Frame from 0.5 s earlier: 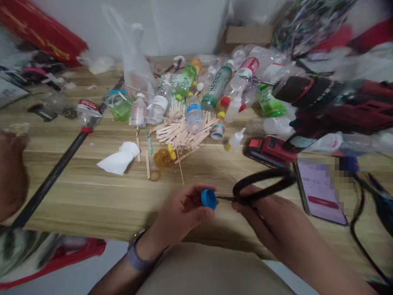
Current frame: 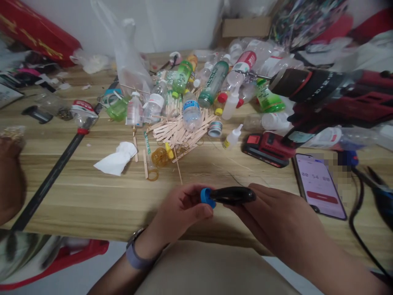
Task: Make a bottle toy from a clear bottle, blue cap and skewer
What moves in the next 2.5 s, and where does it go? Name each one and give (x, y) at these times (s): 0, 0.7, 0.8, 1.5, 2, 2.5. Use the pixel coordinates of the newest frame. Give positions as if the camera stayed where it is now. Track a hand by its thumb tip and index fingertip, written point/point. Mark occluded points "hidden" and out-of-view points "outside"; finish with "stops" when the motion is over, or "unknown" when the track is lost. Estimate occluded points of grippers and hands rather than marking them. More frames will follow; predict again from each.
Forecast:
blue bottle cap: (208, 197) (210, 197) (210, 197) (196, 193) (214, 199) (203, 199)
black-handled scissors: (232, 197) (223, 194) (222, 191) (225, 189) (216, 184) (216, 184)
left hand: (220, 209)/(216, 194) (219, 201)/(218, 206) (218, 203)/(218, 204) (200, 205)/(200, 186) (218, 208)/(218, 190) (202, 205)/(204, 187)
right hand: (233, 201)/(237, 208) (227, 194)/(232, 206) (224, 196)/(228, 206) (222, 191)/(230, 198) (223, 191)/(220, 210) (209, 201)/(224, 211)

